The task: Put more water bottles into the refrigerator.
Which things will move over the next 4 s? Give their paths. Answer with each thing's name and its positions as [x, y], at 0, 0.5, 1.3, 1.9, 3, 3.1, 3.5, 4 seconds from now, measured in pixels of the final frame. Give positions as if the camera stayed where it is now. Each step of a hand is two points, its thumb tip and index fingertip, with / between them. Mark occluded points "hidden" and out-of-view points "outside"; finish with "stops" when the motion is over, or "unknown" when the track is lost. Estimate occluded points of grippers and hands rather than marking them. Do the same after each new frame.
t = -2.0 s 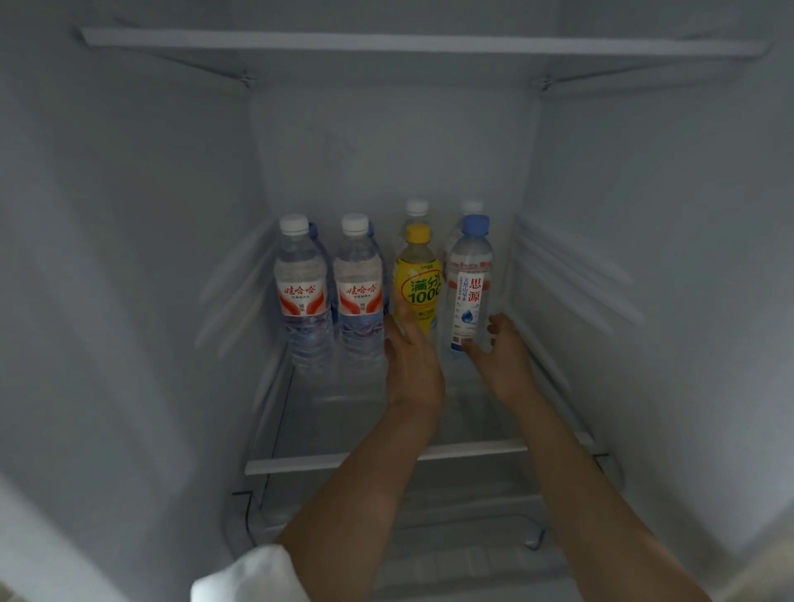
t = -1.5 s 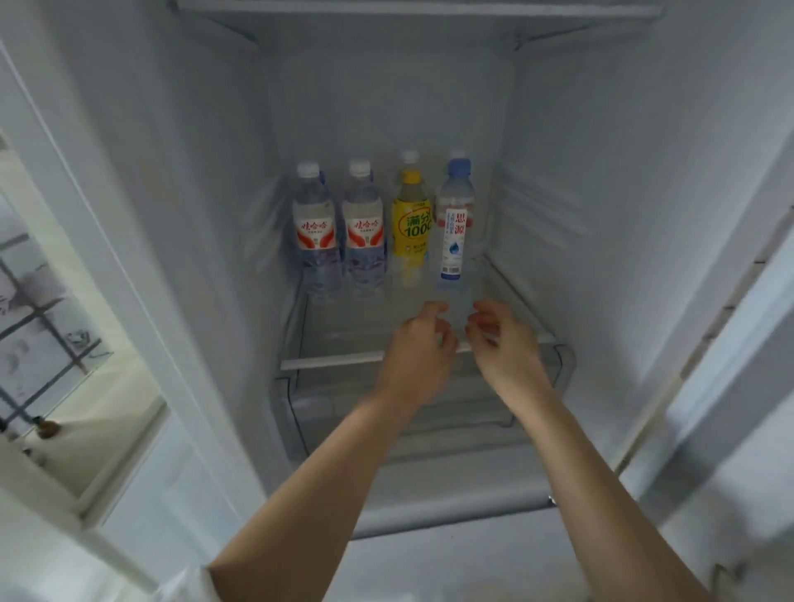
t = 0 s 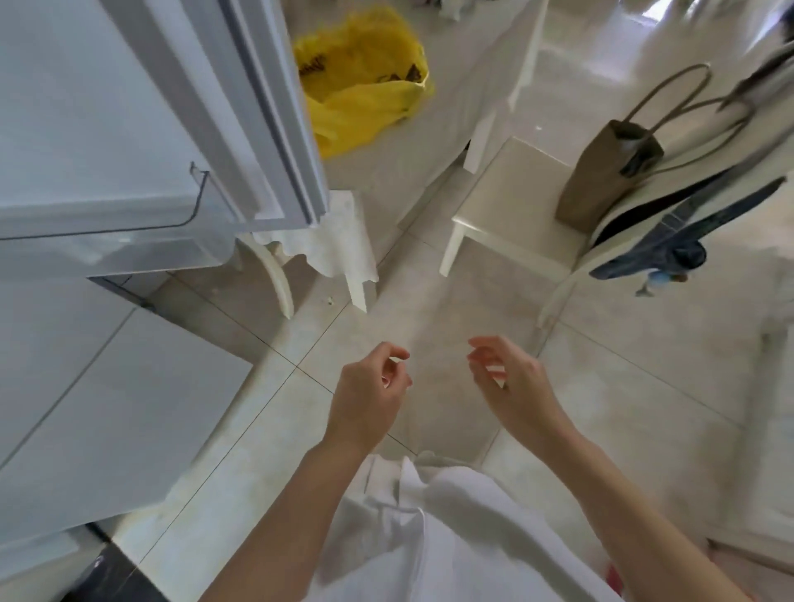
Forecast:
white plastic shopping bag: hidden [200, 22] [200, 22] [200, 22] [224, 48] [224, 53] [229, 52] [233, 49]
left hand: [400, 362]/[411, 360] [415, 247]/[420, 242] [382, 107]/[383, 106] [349, 46]/[348, 45] [264, 5]/outside [265, 17]/[242, 6] [253, 36]/[228, 29] outside
right hand: [476, 364]/[470, 346] [497, 215]/[492, 204] [430, 54]/[425, 50] outside outside outside outside outside

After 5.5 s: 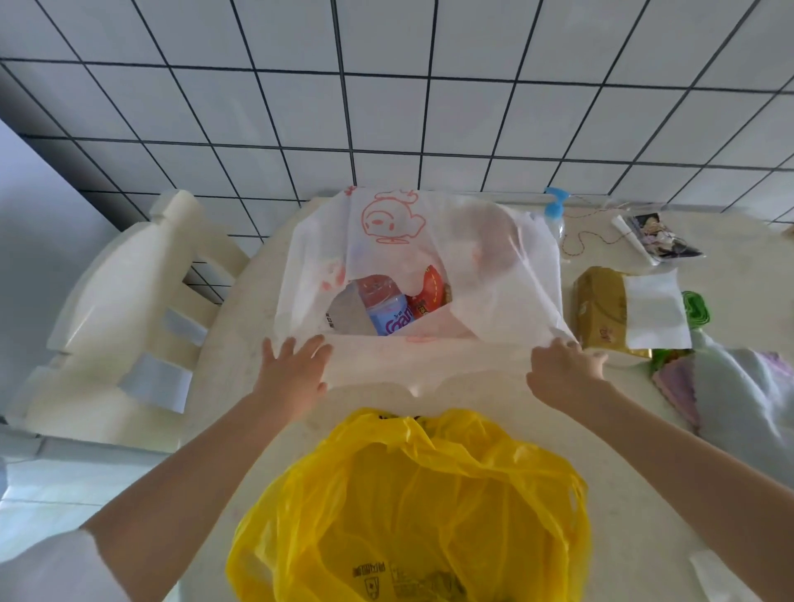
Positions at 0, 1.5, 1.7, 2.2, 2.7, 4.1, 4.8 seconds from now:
white plastic shopping bag: [422, 292] [411, 288] [404, 281] [410, 278] [411, 277] [414, 276] [420, 276]
left hand: [325, 377]/[329, 339] [306, 255]/[316, 194] [294, 236]/[318, 188] [301, 226]/[324, 188] [302, 243]/[310, 241] [347, 314]/[305, 247] [390, 281]/[366, 248]
right hand: [543, 370]/[543, 363] [510, 216]/[524, 198] [518, 203]/[514, 200] [533, 194]/[519, 196] [538, 188]/[516, 177] [501, 266]/[509, 213] [436, 249]/[487, 231]

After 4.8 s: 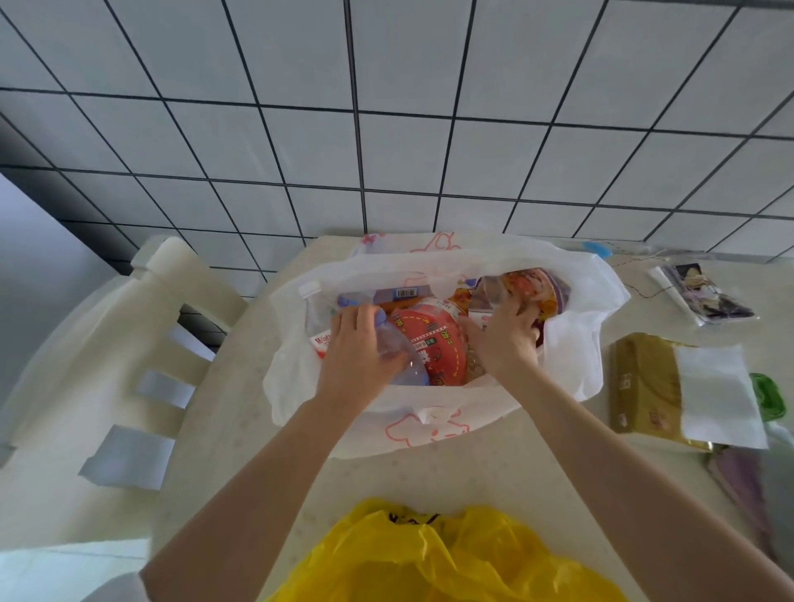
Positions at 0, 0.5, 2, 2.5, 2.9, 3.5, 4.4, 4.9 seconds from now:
purple-capped Ganten water bottle: [399, 356] [430, 379] outside outside hidden hidden hidden hidden
white-capped water bottle with red and white label: [484, 323] [481, 347] outside hidden hidden hidden hidden hidden
left hand: [405, 353]/[378, 314] [450, 393]/[423, 352] outside unknown
right hand: [459, 315]/[517, 293] [461, 354]/[515, 315] outside unknown

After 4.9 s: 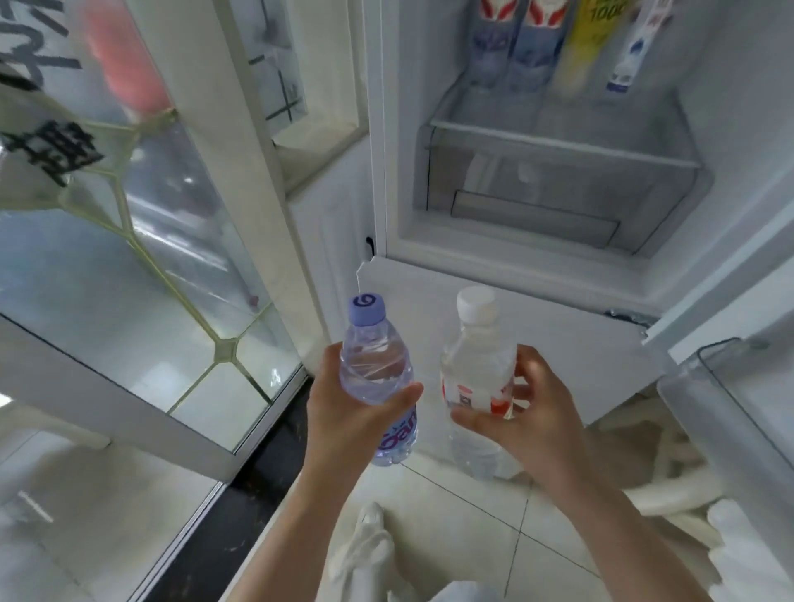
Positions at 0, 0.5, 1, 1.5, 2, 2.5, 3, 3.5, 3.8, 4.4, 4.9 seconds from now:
purple-capped Ganten water bottle: [380, 382] [409, 193] [485, 45] [497, 32] [494, 38] [492, 32] [491, 39] [490, 36] [490, 36] hidden hidden
white-capped water bottle with red and white label: [479, 382] [484, 223] [567, 66] [574, 24] [562, 39] [544, 36] [543, 30] [544, 24] [544, 24] hidden hidden
left hand: [420, 394]/[376, 356] [438, 216]/[414, 176] [516, 60]/[487, 19] [528, 39]/[493, 12] [525, 51]/[493, 27] [510, 65]/[481, 20] [496, 81]/[467, 31] [484, 136]/[498, 112] [472, 249]/[486, 238] [518, 471]/[526, 481] outside
right hand: [449, 415]/[487, 353] [453, 244]/[496, 205] [529, 73]/[575, 42] [544, 27]/outside [530, 59]/[569, 20] [517, 78]/[562, 27] [521, 76]/[546, 52] [526, 155]/[548, 140] [499, 275]/[522, 259] [535, 536]/[565, 520] outside

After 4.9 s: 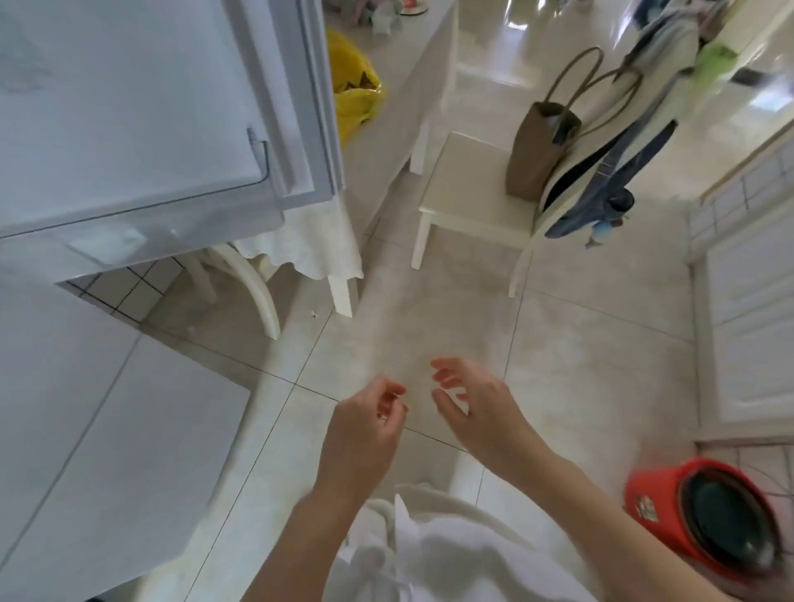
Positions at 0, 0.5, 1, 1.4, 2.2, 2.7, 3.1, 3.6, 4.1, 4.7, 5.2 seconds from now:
white-capped water bottle with red and white label: hidden hidden [139, 48] [139, 48] [139, 48] [139, 48] [139, 48] [131, 53] [130, 51] [117, 37] [119, 38]
left hand: [398, 398]/[408, 395] [448, 285]/[458, 282] [434, 151]/[441, 150] [416, 106]/[419, 104] [317, 75]/[318, 72] [231, 24]/[233, 27] [178, 17]/[175, 17] [136, 40]/[107, 52] [138, 40]/[106, 48] [129, 29]/[93, 29] [127, 25]/[89, 29]
right hand: [433, 390]/[427, 364] [510, 279]/[505, 267] [482, 128]/[478, 123] [450, 80]/[444, 78] [343, 19]/[336, 22] outside outside [130, 9]/[124, 13] [104, 10]/outside [81, 22]/[98, 36] [91, 52]/[91, 51]

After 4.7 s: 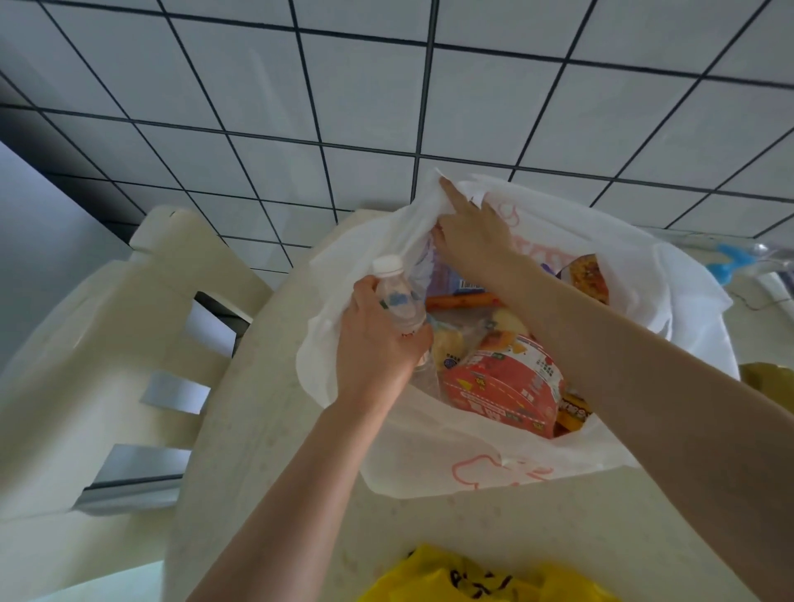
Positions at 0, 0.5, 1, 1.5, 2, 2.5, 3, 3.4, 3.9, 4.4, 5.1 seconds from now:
white-capped water bottle with red and white label: [402, 310] [403, 314] [408, 328] [395, 358] [387, 356] [411, 404] outside outside hidden hidden hidden
purple-capped Ganten water bottle: [422, 273] [418, 277] [433, 281] [445, 307] [446, 313] [457, 326] hidden hidden hidden hidden hidden
left hand: [429, 322]/[384, 281] [431, 319]/[383, 275] [439, 343]/[389, 295] [436, 367]/[372, 319] [426, 368]/[363, 318] [453, 426]/[390, 349] unknown
right hand: [433, 225]/[439, 244] [411, 247]/[433, 231] [419, 251]/[447, 251] [477, 330]/[482, 288] [483, 327]/[489, 312] [476, 286]/[498, 269] unknown

